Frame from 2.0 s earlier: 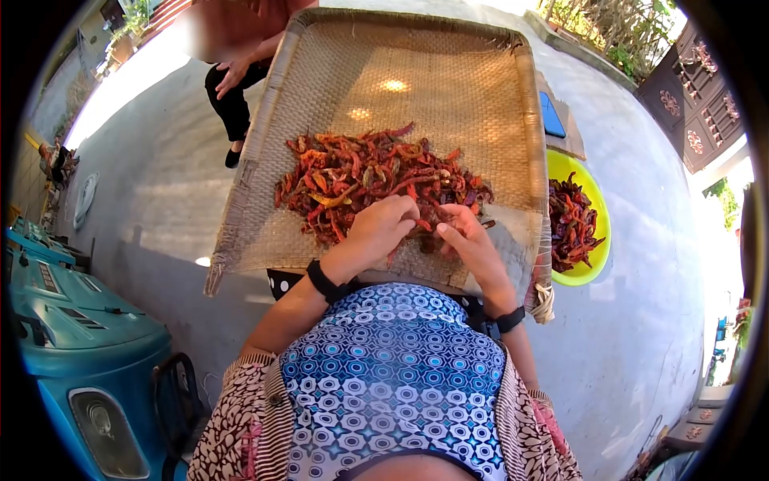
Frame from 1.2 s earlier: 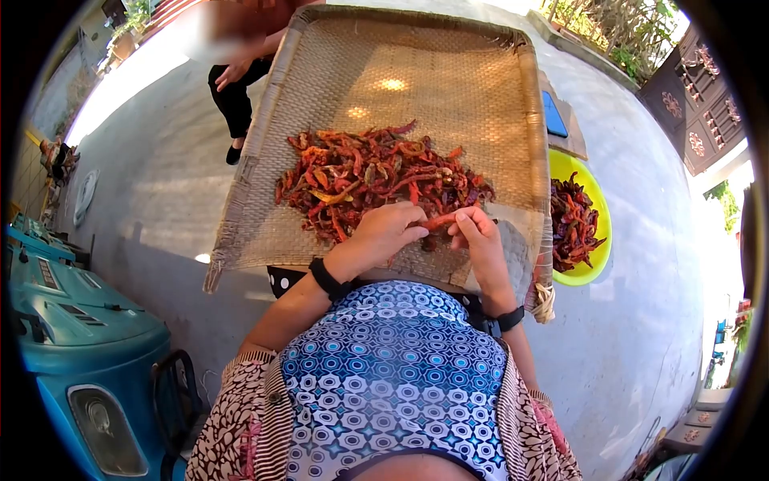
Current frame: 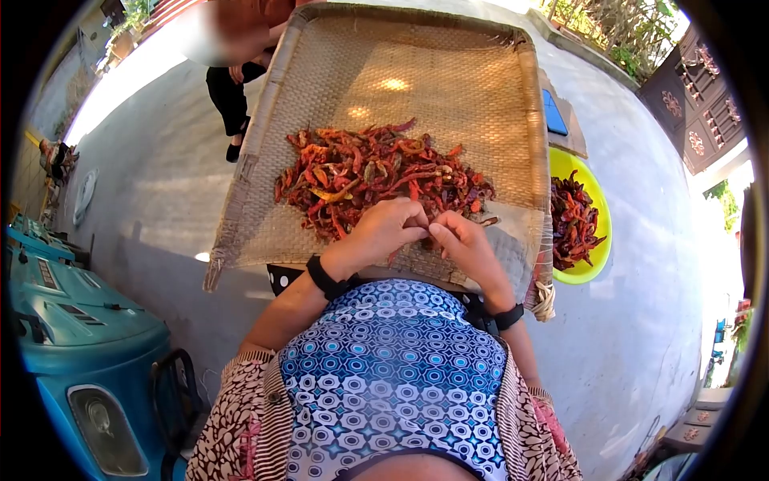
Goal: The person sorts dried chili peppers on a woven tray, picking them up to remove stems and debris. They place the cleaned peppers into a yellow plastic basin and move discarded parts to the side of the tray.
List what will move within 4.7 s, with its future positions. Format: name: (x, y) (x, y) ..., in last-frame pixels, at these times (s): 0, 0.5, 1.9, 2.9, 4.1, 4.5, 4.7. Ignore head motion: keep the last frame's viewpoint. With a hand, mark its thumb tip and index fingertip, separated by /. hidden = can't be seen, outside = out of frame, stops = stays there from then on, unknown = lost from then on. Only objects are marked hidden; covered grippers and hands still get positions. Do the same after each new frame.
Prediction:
dark red dried chili pepper: (419, 224) (559, 198) hidden hidden hidden hidden hidden
left hand: (424, 233)/(420, 227) (408, 233)/(404, 220) (408, 220)/(405, 213) (411, 219)/(418, 206) (408, 210)/(418, 201) (410, 210)/(420, 203) (399, 209)/(405, 206)
right hand: (433, 226)/(432, 234) (564, 205)/(549, 197) (482, 209)/(469, 205) (498, 206)/(487, 201) (488, 203)/(481, 198) (451, 214)/(445, 226) (455, 213)/(447, 230)

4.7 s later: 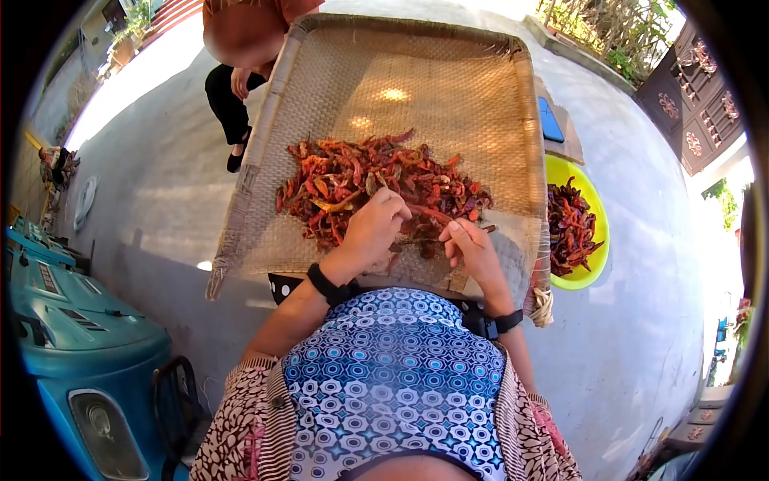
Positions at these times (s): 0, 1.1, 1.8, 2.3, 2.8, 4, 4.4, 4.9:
thin brown dried chili pepper: hidden hidden (427, 235) (428, 234) (534, 187) hidden hidden hidden
left hand: (399, 219)/(404, 216) (409, 238)/(404, 229) (390, 221)/(389, 210) (412, 240)/(407, 235) (412, 235)/(417, 214) (414, 232)/(423, 214) (425, 250)/(434, 242) (429, 241)/(428, 235)
right hand: (453, 223)/(445, 239) (436, 233)/(434, 236) (435, 242)/(437, 234) (440, 241)/(441, 235) (543, 189)/(535, 185) (483, 219)/(481, 217) (514, 227)/(515, 215) (452, 247)/(455, 240)

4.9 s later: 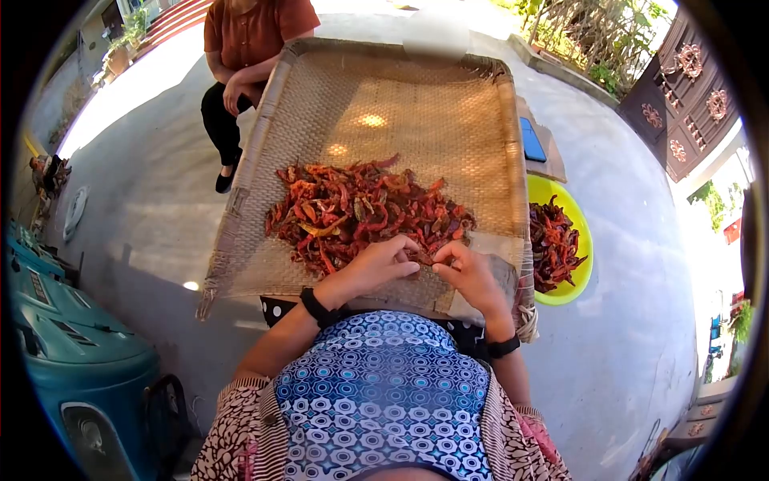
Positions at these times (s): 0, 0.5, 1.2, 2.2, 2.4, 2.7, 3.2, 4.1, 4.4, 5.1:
dark red dried chili pepper: (422, 256) (545, 212) hidden hidden hidden hidden hidden hidden hidden hidden
red dried chili pepper: hidden hidden hidden hidden hidden (427, 268) (544, 215) hidden hidden hidden
dark red dried chili pepper: hidden hidden hidden hidden hidden hidden hidden (462, 218) (460, 227) (525, 222)
left hand: (414, 264)/(412, 258) (400, 277)/(410, 261) (401, 258)/(397, 251) (406, 275)/(412, 265) (410, 276)/(413, 270) (408, 280)/(409, 274) (416, 265)/(412, 259) (415, 284)/(418, 279) (413, 275)/(416, 267) (410, 275)/(421, 258)
right hand: (436, 269)/(439, 262) (532, 225)/(529, 218) (452, 255)/(453, 249) (514, 232)/(508, 228) (452, 252)/(449, 247) (440, 264)/(442, 257) (528, 234)/(520, 232) (469, 228)/(469, 213) (459, 236)/(460, 227) (521, 235)/(529, 227)

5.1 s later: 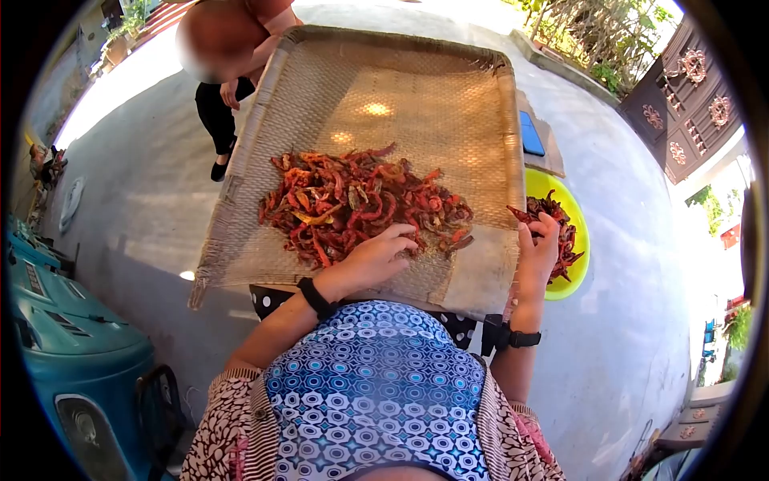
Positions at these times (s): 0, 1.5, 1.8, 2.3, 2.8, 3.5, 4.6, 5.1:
small orange dried chili pepper: hidden hidden (451, 242) (435, 243) (420, 256) hidden hidden hidden
left hand: (404, 266)/(415, 249) (402, 253)/(399, 247) (406, 252)/(405, 246) (411, 259)/(411, 254) (412, 263)/(412, 258) (406, 275)/(410, 265) (404, 245)/(406, 243) (405, 246)/(406, 242)
right hand: (518, 227)/(525, 220) (457, 241)/(455, 230) (458, 242)/(464, 233) (451, 241)/(453, 235) (425, 259)/(426, 257) (462, 227)/(463, 223) (423, 249)/(422, 243) (497, 229)/(488, 229)

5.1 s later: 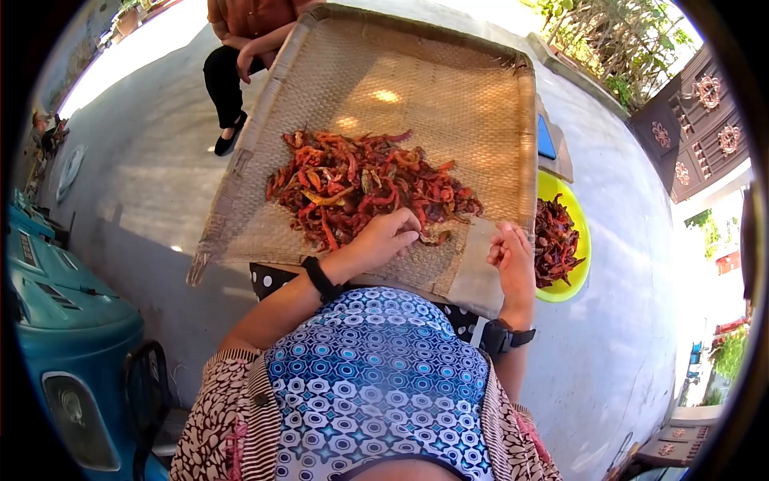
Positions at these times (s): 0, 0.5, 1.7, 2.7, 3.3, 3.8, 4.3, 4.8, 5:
left hand: (417, 235)/(418, 231) (422, 247)/(425, 242) (417, 236)/(419, 224) (409, 214)/(413, 217) (380, 148)/(380, 136) (407, 179)/(407, 174) (396, 153)/(395, 125) (408, 183)/(415, 175) (410, 193)/(412, 189)
right hand: (508, 226)/(498, 225) (458, 238)/(456, 239) (469, 222)/(474, 220) (414, 250)/(418, 253) (494, 211)/(483, 207) (442, 188)/(436, 184) (527, 205)/(518, 202) (465, 192)/(454, 188) (442, 194)/(442, 189)

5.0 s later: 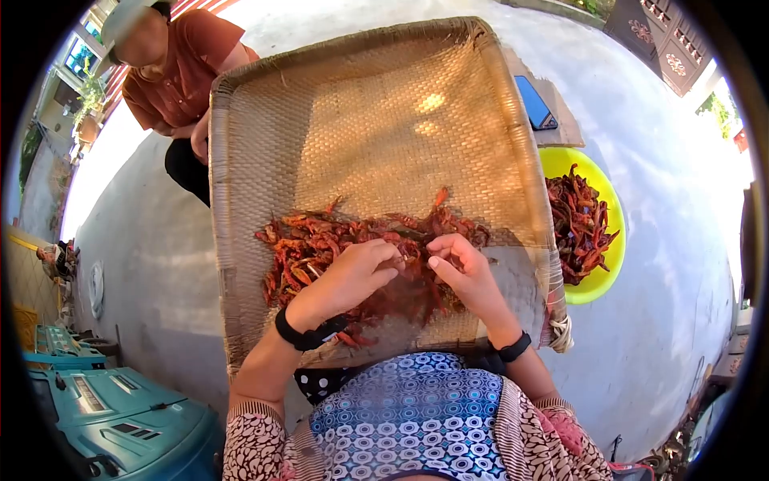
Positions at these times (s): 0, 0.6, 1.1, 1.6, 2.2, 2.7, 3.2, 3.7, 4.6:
brownish dried chili pepper: hidden (377, 255) (377, 251) (374, 251) (381, 251) (406, 276) (559, 213) hidden hidden
slender red dried chili pepper: hidden hidden (397, 259) (395, 264) (584, 193) hidden hidden hidden hidden
left hand: (396, 274)/(397, 267) (390, 265)/(393, 253) (386, 258)/(392, 249) (383, 258)/(390, 251) (386, 260)/(391, 259) (404, 283)/(402, 277) (406, 278)/(402, 243) (398, 266)/(398, 261) (415, 271)/(416, 269)
right hand: (433, 259)/(431, 249) (439, 256)/(433, 251) (539, 224)/(527, 217) (404, 271)/(404, 271) (560, 231)/(547, 223) (413, 279)/(417, 279) (562, 234)/(552, 233) (430, 275)/(432, 260) (425, 281)/(432, 276)

